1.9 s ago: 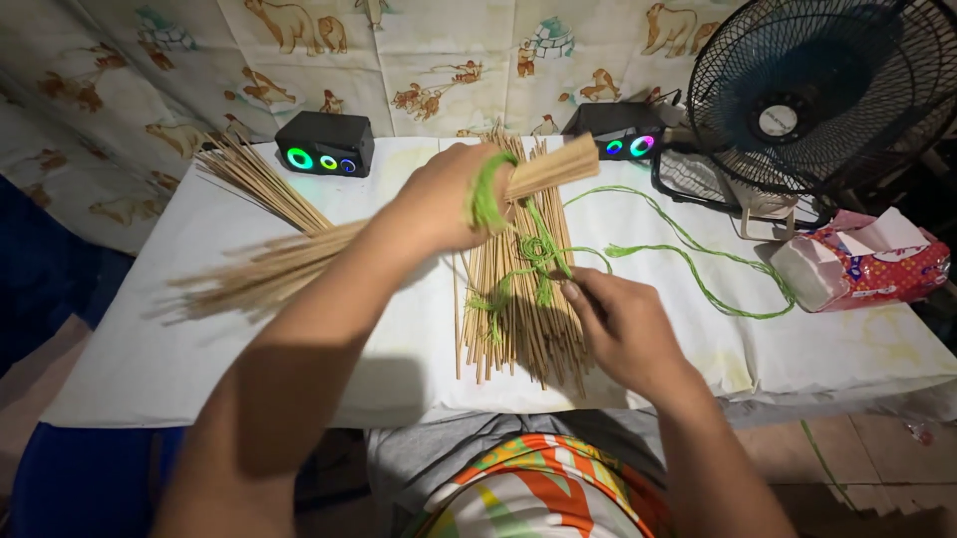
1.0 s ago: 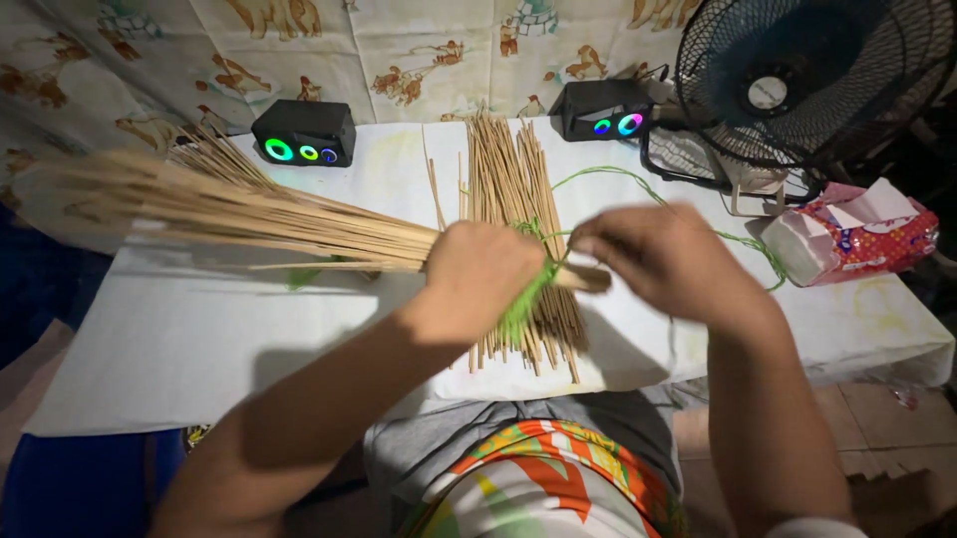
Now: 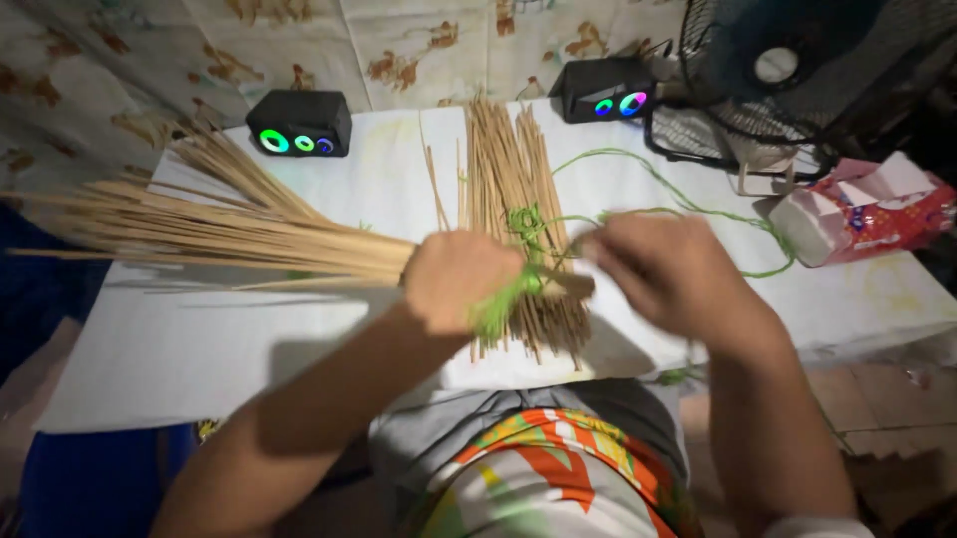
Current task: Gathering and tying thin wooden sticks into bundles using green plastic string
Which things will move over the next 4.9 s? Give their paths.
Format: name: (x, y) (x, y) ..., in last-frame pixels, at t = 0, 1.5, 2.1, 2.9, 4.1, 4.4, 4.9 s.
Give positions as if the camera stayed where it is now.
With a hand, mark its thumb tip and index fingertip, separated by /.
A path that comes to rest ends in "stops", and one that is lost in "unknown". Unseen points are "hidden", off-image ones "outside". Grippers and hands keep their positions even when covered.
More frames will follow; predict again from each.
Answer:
bundle of thin wooden sticks: (329, 251) (344, 263) (339, 272) (472, 332) (465, 334) (465, 331) (467, 326)
green plastic string: (516, 291) (537, 312) (532, 313) (513, 213) (483, 188) (501, 207) (500, 206)
left hand: (496, 278)/(490, 289) (508, 300)/(501, 308) (518, 297)/(505, 313) (539, 199)/(533, 202) (506, 202)/(520, 190) (464, 189)/(475, 180) (350, 157)/(346, 148)
right hand: (589, 257)/(592, 258) (611, 264)/(610, 266) (588, 275)/(602, 284) (552, 170)/(552, 197) (499, 214)/(494, 210) stops

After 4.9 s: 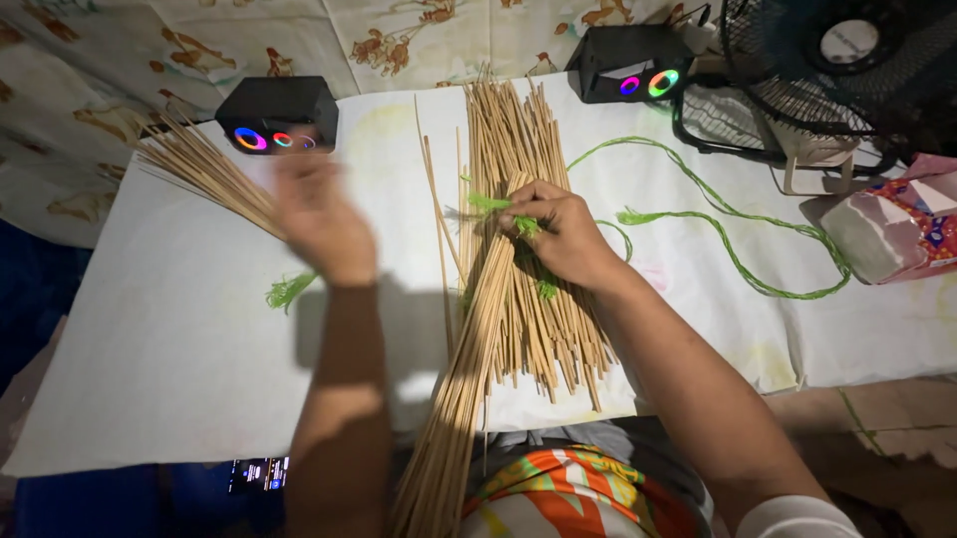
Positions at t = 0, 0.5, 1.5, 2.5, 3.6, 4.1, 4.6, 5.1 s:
bundle of thin wooden sticks: (470, 356) (469, 358) (467, 357) (473, 374) (470, 375) (478, 365) (477, 356) (471, 362)
green plastic string: (505, 214) (506, 233) (501, 226) (531, 206) (520, 205) (525, 202) (521, 200) (507, 217)
left hand: (320, 167)/(316, 155) (515, 209)/(507, 211) (469, 212)/(481, 176) (509, 225)/(521, 237) (515, 225)/(517, 223) (519, 216)/(521, 211) (512, 223)/(525, 213) (494, 211)/(494, 224)
right hand: (504, 226)/(500, 219) (521, 247)/(497, 233) (527, 240)/(496, 223) (518, 197)/(516, 203) (518, 192)/(519, 206) (524, 190)/(535, 203) (533, 208)/(536, 148) (516, 235)/(508, 203)

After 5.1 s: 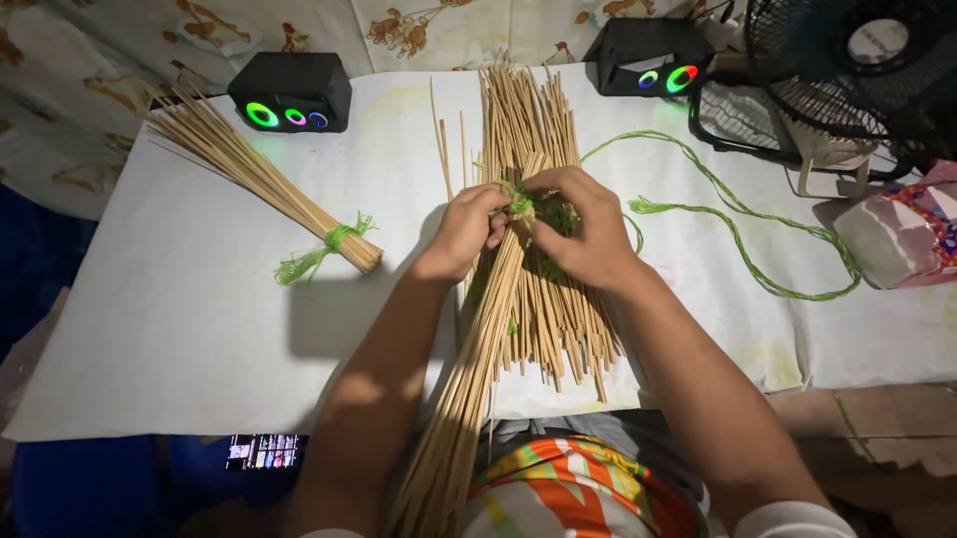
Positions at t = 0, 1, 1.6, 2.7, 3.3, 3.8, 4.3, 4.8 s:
bundle of thin wooden sticks: (478, 347) (472, 337) (541, 158) (185, 189) (247, 185) (238, 198) stops
bundle of thin wooden sticks: (504, 157) (504, 157) (504, 157) (504, 157) (504, 157) (504, 157) (504, 157) (500, 234)
bundle of thin wooden sticks: (571, 291) (571, 291) (571, 291) (571, 291) (571, 291) (571, 291) (571, 291) (560, 237)
green plastic string: (520, 203) (516, 187) (675, 137) (304, 271) (285, 249) (321, 257) stops
tangled green plastic string: (553, 247) (553, 247) (553, 247) (553, 247) (553, 247) (568, 195) (746, 199) (743, 195)
left hand: (507, 197)/(506, 210) (475, 180)/(490, 185) (460, 168)/(469, 147) (254, 214)/(184, 205) (374, 198)/(339, 159) (484, 186)/(477, 157) (491, 206)/(470, 174) (530, 224)/(508, 182)
right hand: (529, 222)/(523, 189) (549, 204)/(542, 190) (647, 157)/(647, 116) (537, 188)/(543, 155) (540, 191)/(541, 165) (569, 194)/(564, 178) (766, 194)/(760, 171) (547, 228)/(544, 179)

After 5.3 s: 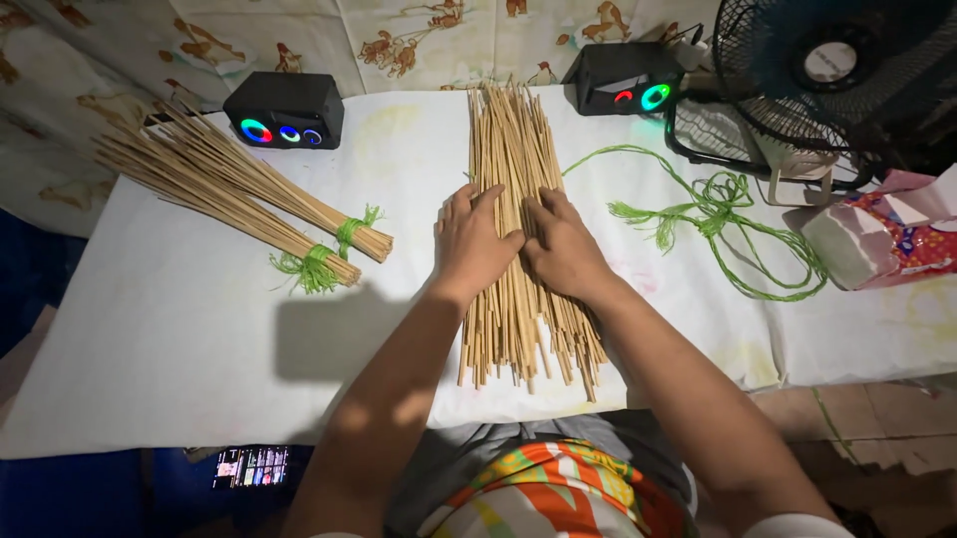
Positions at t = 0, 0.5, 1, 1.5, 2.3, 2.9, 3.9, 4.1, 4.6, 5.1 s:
left hand: (518, 234)/(498, 187) (512, 234)/(499, 192) (513, 231)/(491, 183) (512, 237)/(516, 190) (503, 225)/(513, 186) (499, 228)/(510, 187) (495, 227)/(505, 189) (496, 227)/(505, 189) (493, 227)/(503, 191) (503, 231)/(504, 192)

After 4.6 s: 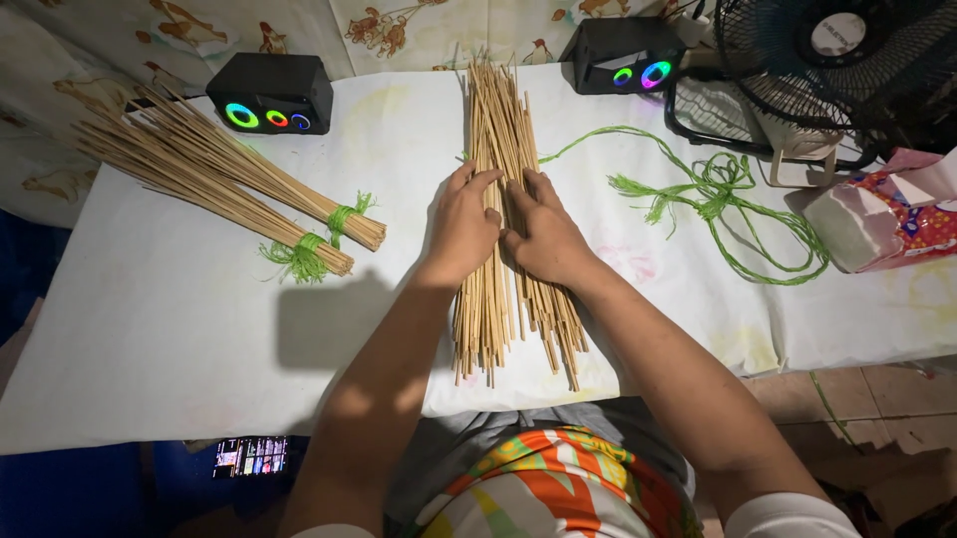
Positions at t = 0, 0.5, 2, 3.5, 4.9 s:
bundle of thin wooden sticks: (483, 221) (482, 223) (480, 223) (463, 197) (375, 158)
bundle of thin wooden sticks: (537, 224) (534, 223) (537, 219) (565, 242) (564, 234)
left hand: (488, 213)/(498, 176) (498, 217)/(499, 177) (494, 218)/(499, 179) (460, 182)/(455, 176) (413, 154)/(406, 148)
right hand: (508, 234)/(515, 185) (514, 235)/(515, 190) (529, 231)/(524, 181) (523, 235)/(524, 188) (520, 233)/(523, 189)

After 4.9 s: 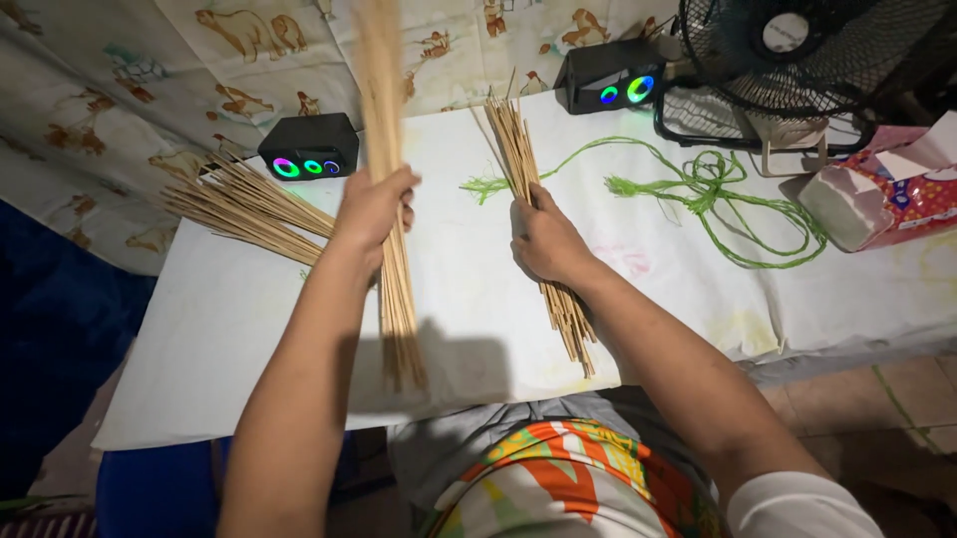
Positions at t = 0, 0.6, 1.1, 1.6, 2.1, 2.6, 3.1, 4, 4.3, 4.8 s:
bundle of thin wooden sticks: (386, 187) (460, 130) (495, 143) (513, 129) (492, 137) (472, 125) (464, 129) (363, 162) (355, 159) (359, 170)
bundle of thin wooden sticks: (538, 232) (529, 260) (447, 235) stops
tangled green plastic string: (707, 176) (707, 176) (707, 176) (707, 176) (707, 176) (707, 176) (707, 176) (613, 191) (505, 250) (490, 268)
long green plastic string: (742, 197) (742, 197) (742, 197) (742, 197) (742, 197) (740, 200) (630, 99) (643, 72) (684, 49) (605, 180)
left hand: (415, 180)/(412, 176) (490, 143)/(471, 139) (512, 192)/(515, 187) (504, 212)/(501, 188) (501, 224)/(492, 196) (487, 186)/(492, 182) (481, 178)/(490, 177) (406, 167)/(417, 174) (399, 171)/(405, 172) (404, 171)/(418, 179)
right hand: (521, 241)/(521, 202) (513, 243)/(515, 201) (527, 173)/(522, 141) (455, 160)/(449, 127) (441, 159)/(457, 123) (584, 171)/(579, 156) (613, 5)/outside (684, 35)/(681, 32) outside unknown

